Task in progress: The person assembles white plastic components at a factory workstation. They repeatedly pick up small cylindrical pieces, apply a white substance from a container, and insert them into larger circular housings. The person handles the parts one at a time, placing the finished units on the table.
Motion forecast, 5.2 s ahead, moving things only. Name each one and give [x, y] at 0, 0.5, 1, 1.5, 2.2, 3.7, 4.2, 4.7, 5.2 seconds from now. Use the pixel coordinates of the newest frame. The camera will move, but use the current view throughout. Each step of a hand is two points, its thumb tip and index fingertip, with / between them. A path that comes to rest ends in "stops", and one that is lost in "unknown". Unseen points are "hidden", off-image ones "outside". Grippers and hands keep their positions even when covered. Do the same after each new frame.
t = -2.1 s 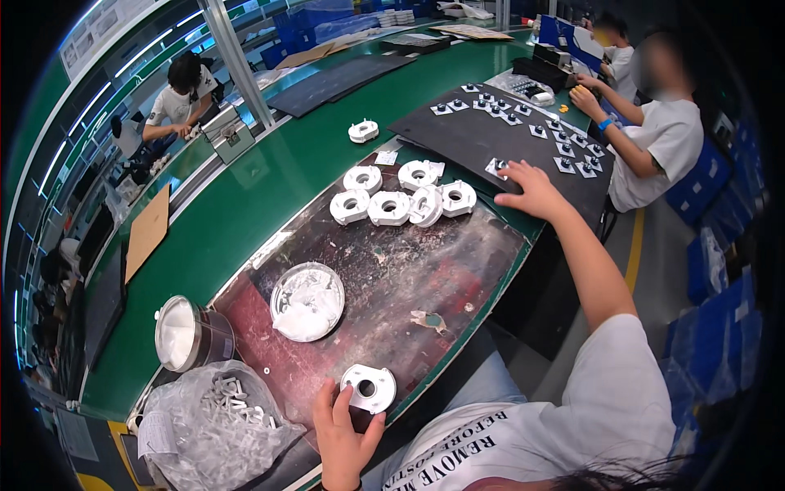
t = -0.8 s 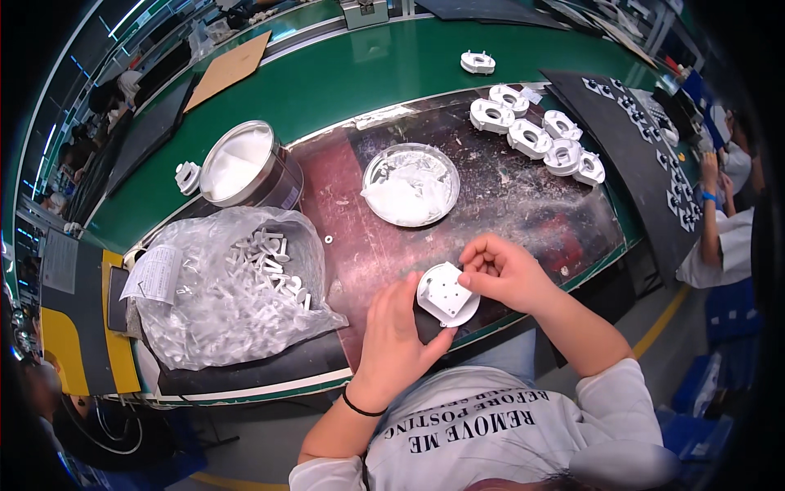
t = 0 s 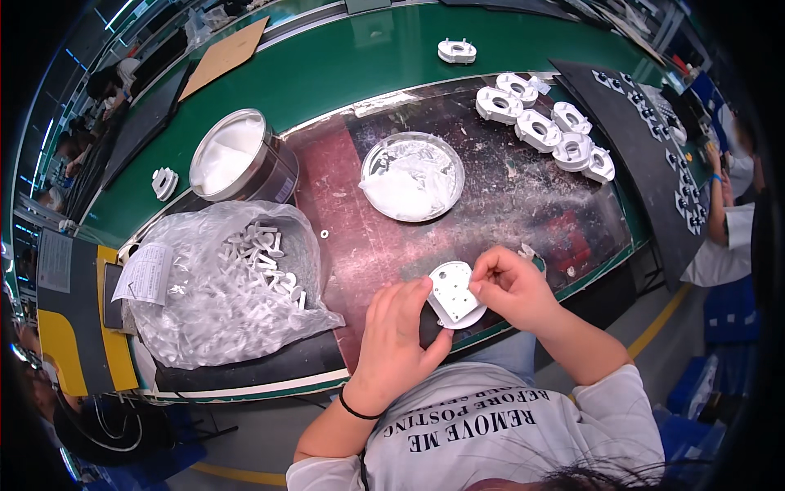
white circular housing: [456, 52] [456, 52] [456, 52] [456, 52] [433, 86] [465, 98] stops
small white plastic pin: hidden hidden hidden hidden hidden hidden [262, 274] [385, 253] [469, 171]
left hand: [441, 331]/[429, 277] [444, 332]/[437, 288] [442, 332]/[434, 286] [415, 336]/[387, 288] [415, 338]/[403, 300] [286, 270]/[278, 271] [289, 255]/[284, 260] [358, 236]/[371, 235] [361, 263]/[360, 236]
right hand: [470, 287]/[471, 278] [469, 291]/[470, 282] [480, 281]/[479, 266] [442, 103]/[440, 88] [452, 110]/[461, 92] [528, 156]/[531, 149] [621, 167]/[623, 154] [415, 267]/[400, 244] [481, 172]/[479, 163]

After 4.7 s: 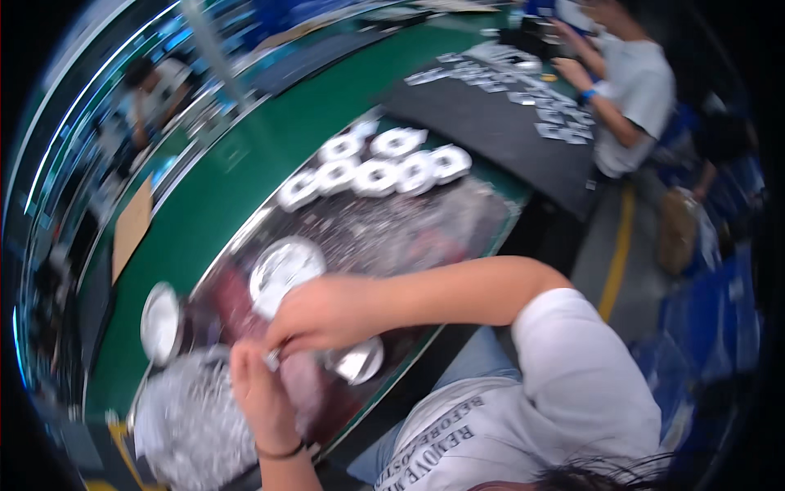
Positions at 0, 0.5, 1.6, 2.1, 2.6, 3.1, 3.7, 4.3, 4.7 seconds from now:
white circular housing: [359, 361] [359, 361] [359, 361] [359, 361] [359, 361] [359, 361] [359, 361] [343, 360] [330, 361]
white square plate with black center: [356, 360] [356, 360] [356, 360] [356, 360] [356, 360] [356, 360] [356, 360] [342, 359] [331, 361]
small white plastic pin: [272, 357] [319, 255] [324, 269] [324, 274] [326, 276] [329, 271] [334, 307] [345, 335] [348, 342]
left hand: [251, 354]/[262, 348] [277, 366]/[268, 348] [305, 374]/[294, 351] [308, 373]/[296, 352] unknown
right hand: [294, 358]/[277, 347] [328, 250]/[322, 244] [341, 264]/[329, 262] [342, 273]/[333, 270] [341, 275]/[334, 271] [343, 270]/[336, 263] [345, 307]/[336, 301] [355, 345]/[343, 342] [357, 347]/[343, 344]

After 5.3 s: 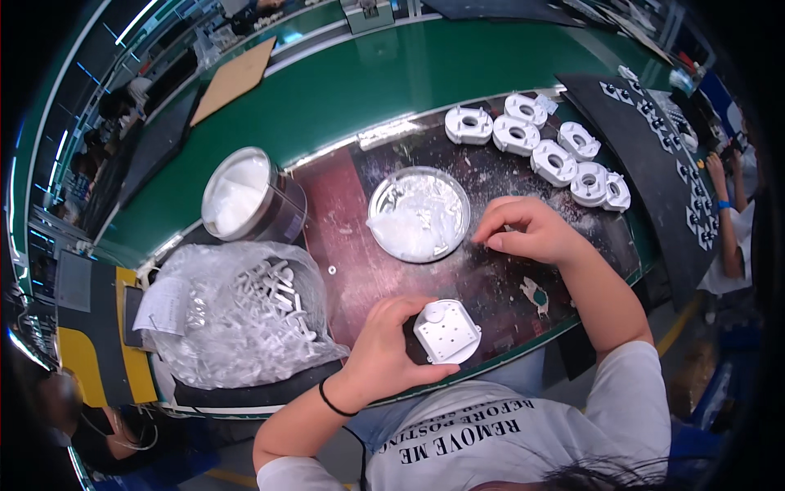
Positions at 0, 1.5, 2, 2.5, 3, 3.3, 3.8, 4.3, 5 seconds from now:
white circular housing: [448, 333] [400, 118] stops
white circular housing: [469, 125] [459, 146] [413, 329] [407, 329] [409, 325] [408, 327] [414, 326] [416, 326] [421, 325]
white square plate with black center: [446, 331] [120, 269] stops
white square plate with black center: hidden [705, 222] [705, 222] [697, 220] [691, 218] [668, 227] [657, 238] [428, 316] [418, 322]
left hand: [450, 368]/[424, 300] [461, 166]/[450, 139] [426, 345]/[400, 335] [418, 361]/[400, 330] [417, 354]/[401, 325] [417, 355]/[402, 325] [417, 370]/[391, 315] [429, 357]/[385, 282] [437, 355]/[394, 286]
right hand: [492, 245]/[478, 240] [506, 185]/[500, 177] [493, 197]/[488, 188] [669, 193]/[669, 188] [669, 219]/[680, 215] [641, 251]/[656, 228] [652, 251]/[656, 244] [441, 306]/[435, 289] [433, 314]/[428, 296]

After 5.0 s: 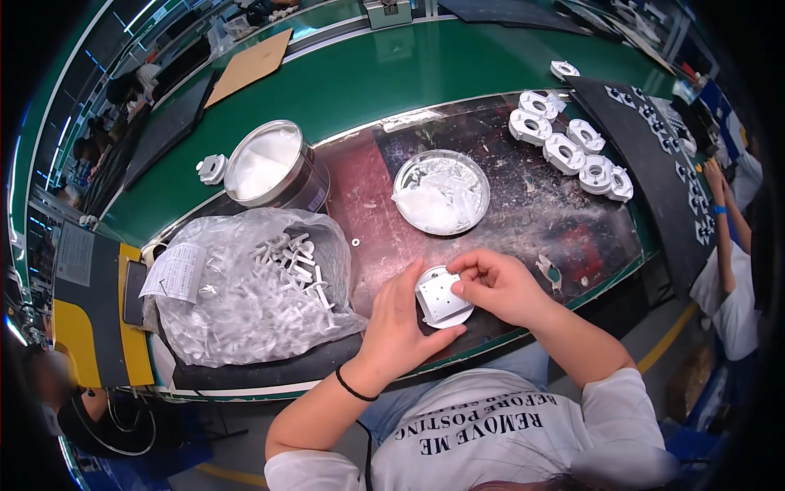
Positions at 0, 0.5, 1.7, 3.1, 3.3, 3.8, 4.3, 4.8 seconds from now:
small white plastic pin: hidden hidden hidden [480, 207] [479, 209] [479, 213] [468, 238] [443, 261]
left hand: [456, 331]/[419, 259] [456, 332]/[414, 257] [326, 293]/[317, 266] [404, 272]/[408, 254] [404, 272]/[407, 257] [405, 272]/[408, 257] [437, 329]/[405, 228] [444, 329]/[417, 229]
right hand: [454, 290]/[448, 273] [461, 295]/[456, 287] [513, 307]/[499, 285] [498, 217]/[488, 205] [499, 220]/[487, 208] [497, 221]/[489, 210] [467, 254]/[459, 240] [445, 278]/[436, 262]

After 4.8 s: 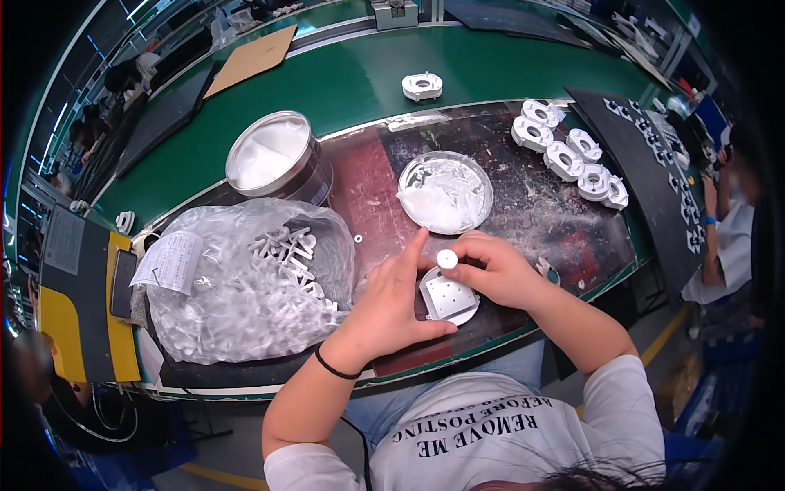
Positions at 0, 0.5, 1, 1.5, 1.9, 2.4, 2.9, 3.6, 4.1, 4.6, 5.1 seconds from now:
white circular housing: [449, 297] [448, 294] [445, 82] [416, 84] stops
white circular housing: [422, 87] [422, 87] [422, 87] [400, 75] [382, 65] [477, 322] [464, 308] stops
white square plate with black center: [449, 295] [448, 290] [445, 75] [418, 77] stops
white square plate with black center: hidden hidden hidden [694, 243] [694, 243] [694, 243] [694, 243] [666, 237] [657, 249] [497, 292] [457, 300]
left hand: [445, 328]/[422, 227] [450, 328]/[424, 227] [450, 105]/[414, 51] [386, 117]/[356, 73] [369, 90]/[354, 67] [458, 311]/[463, 289] [428, 284]/[423, 269] [427, 286]/[421, 278] [435, 288]/[428, 272] [449, 335]/[439, 269] [464, 339]/[443, 270]
right hand: [448, 277]/[439, 261] [541, 269]/[534, 248] [548, 279]/[548, 271] [546, 282]/[548, 275] [550, 276]/[551, 271] [548, 281]/[548, 274] [675, 226]/[673, 223] [652, 258]/[661, 245] [653, 264]/[658, 264] [512, 289]/[518, 274] [468, 296]/[475, 278]

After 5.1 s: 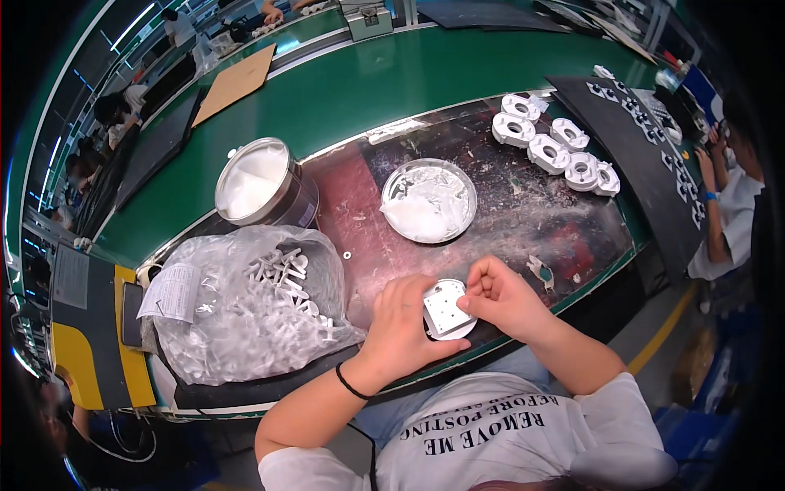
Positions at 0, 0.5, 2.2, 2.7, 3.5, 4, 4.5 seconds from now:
small white plastic pin: hidden hidden [299, 254] [366, 238] [476, 212] [467, 219] [466, 221]
left hand: [459, 344]/[431, 279] [458, 344]/[432, 279] [304, 259]/[295, 252] [321, 287]/[318, 282] [411, 295]/[413, 270] [416, 301]/[422, 281] [418, 303]/[425, 286]
right hand: [459, 302]/[465, 283] [464, 312]/[447, 304] [453, 290]/[446, 282] [485, 279]/[478, 270] [487, 221]/[484, 212] [480, 226]/[477, 219] [479, 227]/[478, 220]

